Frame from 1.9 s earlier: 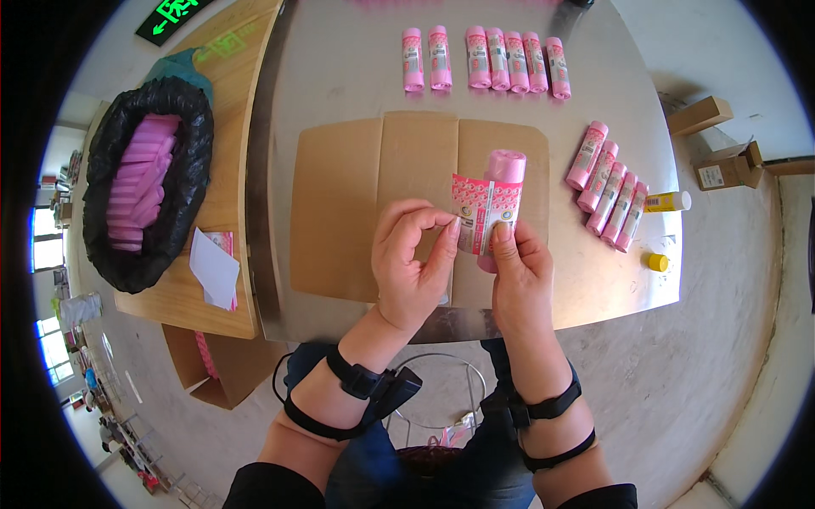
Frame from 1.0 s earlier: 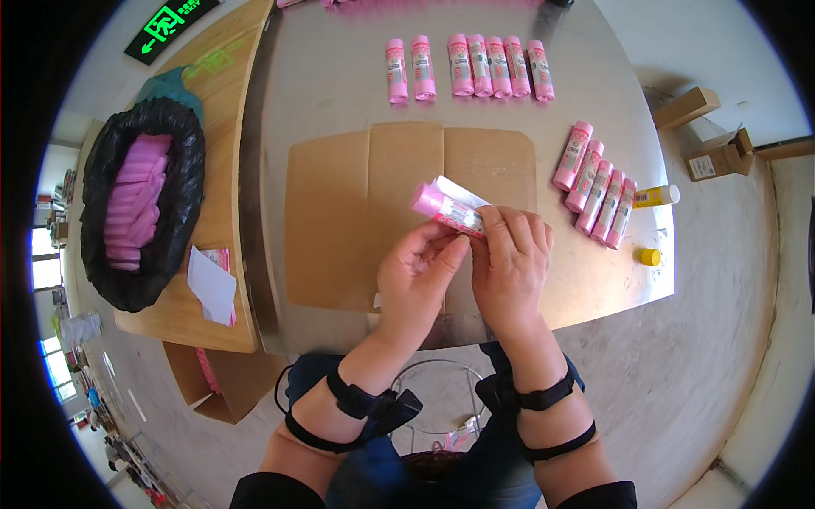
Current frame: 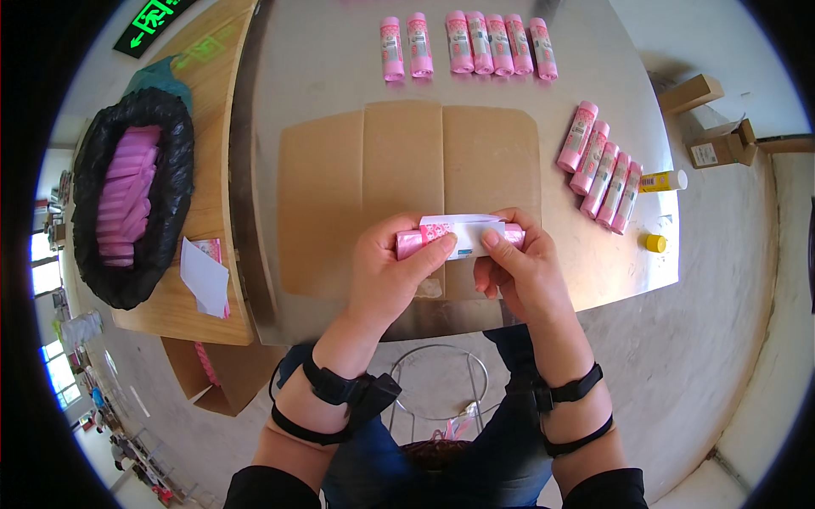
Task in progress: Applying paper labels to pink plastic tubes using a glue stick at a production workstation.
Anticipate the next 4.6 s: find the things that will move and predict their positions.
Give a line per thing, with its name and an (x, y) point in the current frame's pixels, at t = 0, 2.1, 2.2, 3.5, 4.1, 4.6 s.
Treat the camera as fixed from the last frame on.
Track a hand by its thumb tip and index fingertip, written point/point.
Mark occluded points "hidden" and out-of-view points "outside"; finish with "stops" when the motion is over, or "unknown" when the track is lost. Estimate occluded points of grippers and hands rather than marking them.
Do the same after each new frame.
pink tube with paper label: (461, 238) (468, 249) (468, 250) (471, 275) (476, 278) (467, 269)
left hand: (448, 240)/(444, 231) (446, 243)/(461, 234) (446, 244)/(462, 234) (448, 274)/(462, 266) (457, 299)/(479, 273) (453, 288)/(470, 266)
right hand: (488, 232)/(488, 221) (497, 240)/(492, 235) (497, 240)/(493, 235) (508, 268)/(502, 257) (517, 262)/(510, 251) (507, 257)/(498, 246)

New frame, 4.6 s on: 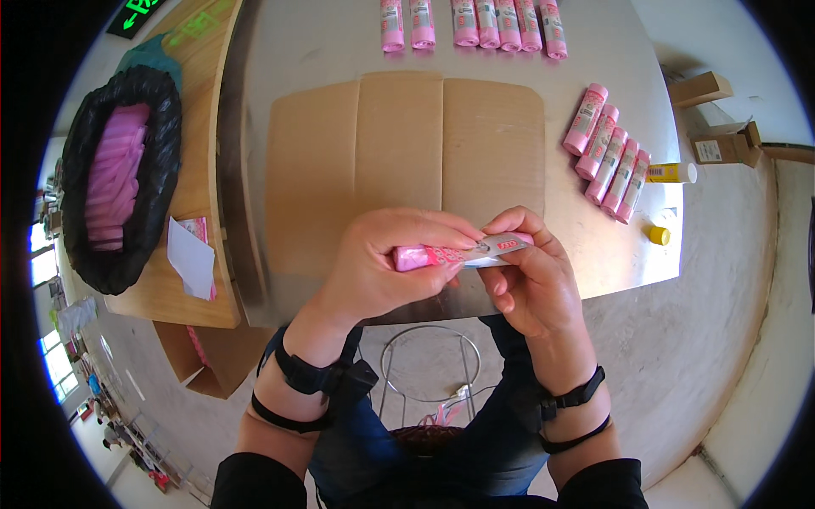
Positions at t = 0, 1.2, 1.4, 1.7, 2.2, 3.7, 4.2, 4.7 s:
pink tube with paper label: (463, 252) (460, 243) (452, 291) outside hidden outside outside outside
left hand: (448, 272)/(467, 250) (434, 242)/(453, 224) (420, 301)/(446, 276) outside unknown
right hand: (507, 240)/(498, 228) (507, 242)/(495, 230) (517, 285)/(501, 266) (523, 503)/(506, 492) outside outside outside outside

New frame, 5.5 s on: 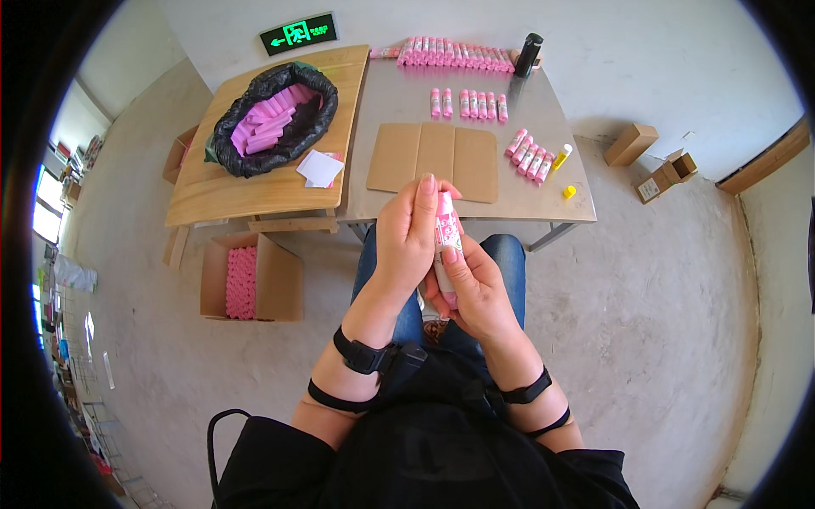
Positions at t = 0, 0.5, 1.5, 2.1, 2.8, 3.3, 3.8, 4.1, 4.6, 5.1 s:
pink tube with paper label: (448, 248) (441, 248) (463, 214) (478, 160) (465, 150) (458, 145) (462, 146) stops
yellow and white glue stick: (562, 157) (562, 157) (562, 157) (562, 157) (540, 143) (481, 144) stops
left hand: (427, 178)/(453, 198) (416, 175)/(446, 195) (438, 172)/(459, 181) (474, 146)/(486, 152) (460, 140)/(471, 146) (457, 137)/(458, 133) (463, 139)/(459, 134) stops
right hand: (450, 246)/(429, 256) (455, 248)/(430, 257) (466, 229)/(453, 238) (557, 172)/(575, 174) (538, 151)/(544, 142) (483, 158)/(486, 140) stops

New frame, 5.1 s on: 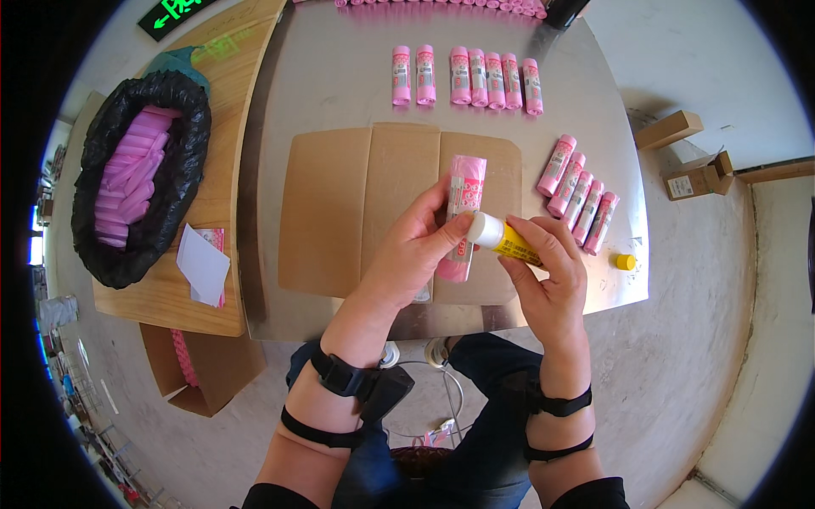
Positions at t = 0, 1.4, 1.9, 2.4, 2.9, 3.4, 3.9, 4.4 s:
pink tube with paper label: (462, 218) (458, 214) (453, 212) (461, 209) (458, 218) (447, 227) (441, 228) (438, 226)
yellow and white glue stick: (507, 239) (629, 229) stops
left hand: (470, 212)/(462, 174) (446, 204)/(462, 182) (443, 203)/(461, 181) (458, 201)/(461, 170) (424, 185)/(450, 165) (449, 193)/(451, 174) (436, 187)/(449, 180) (429, 181)/(443, 175)
right hand: (505, 258)/(514, 221) (617, 228)/(637, 227) (538, 232)/(519, 232) (479, 235)/(456, 238) (482, 239)/(453, 246) (458, 236)/(429, 249) (466, 229)/(429, 253) (456, 235)/(429, 250)

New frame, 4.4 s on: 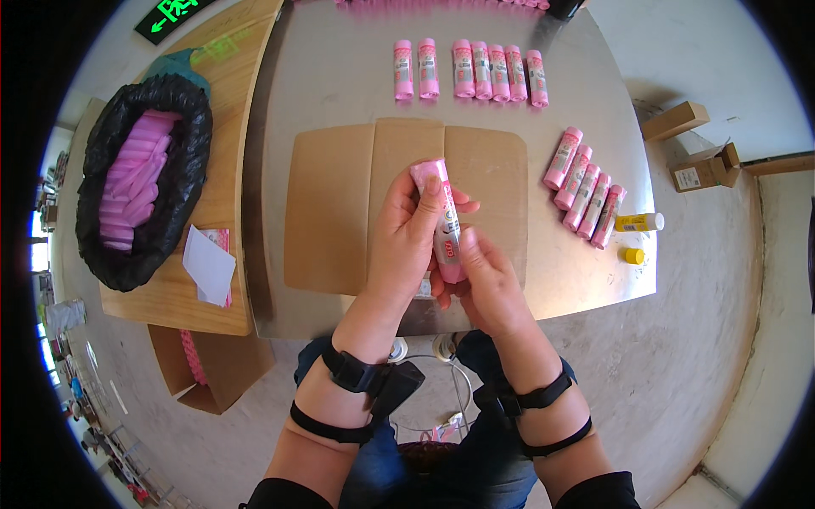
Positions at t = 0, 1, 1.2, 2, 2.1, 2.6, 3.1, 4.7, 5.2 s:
pink tube with paper label: (443, 221) (455, 209) (449, 212) (450, 222) (454, 223) (439, 220) (444, 210) (402, 212) (421, 199)
left hand: (433, 176)/(447, 170) (462, 200)/(452, 157) (448, 189)/(451, 162) (444, 184)/(444, 181) (450, 186)/(448, 180) (427, 175)/(436, 182) (444, 181)/(451, 183) (348, 161)/(401, 162) (390, 165)/(416, 157)
right hand: (461, 231)/(434, 246) (460, 238)/(441, 242) (456, 241)/(437, 245) (471, 224)/(438, 249) (470, 223)/(438, 247) (439, 246)/(426, 255) (435, 256)/(428, 243) (427, 255)/(407, 241) (459, 231)/(430, 220)

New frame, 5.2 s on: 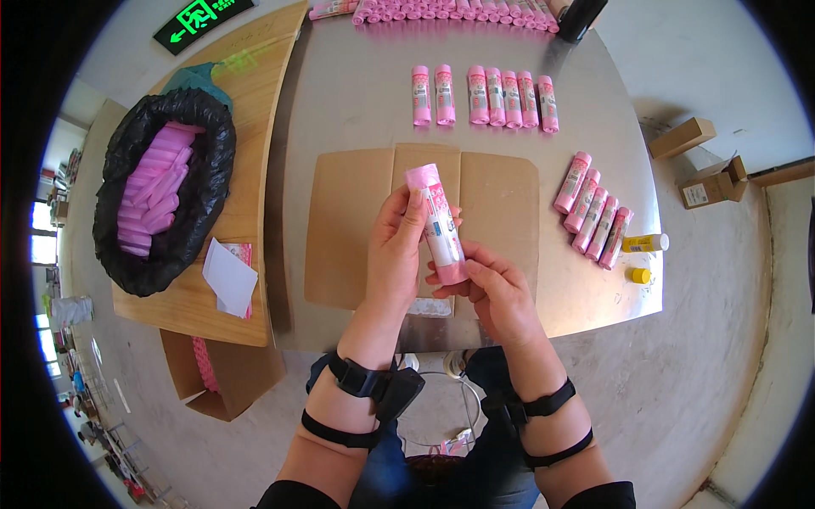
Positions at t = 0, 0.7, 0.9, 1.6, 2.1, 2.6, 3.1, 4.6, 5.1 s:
pink tube with paper label: (439, 224) (445, 238) (440, 235) (458, 243) (451, 248) (450, 247) (460, 249) (442, 236) (436, 237)
left hand: (412, 192)/(435, 184) (419, 204)/(448, 203) (411, 201)/(442, 202) (439, 207)/(465, 214) (432, 212)/(457, 214) (429, 210)/(458, 209) (448, 210)/(470, 213) (417, 198)/(446, 197) (408, 196)/(436, 194)
right hand: (475, 254)/(447, 243) (453, 252)/(435, 239) (445, 250)/(430, 238) (475, 226)/(441, 251) (457, 234)/(436, 256) (472, 226)/(439, 251) (473, 222)/(444, 252) (463, 235)/(433, 255) (446, 238)/(424, 252)

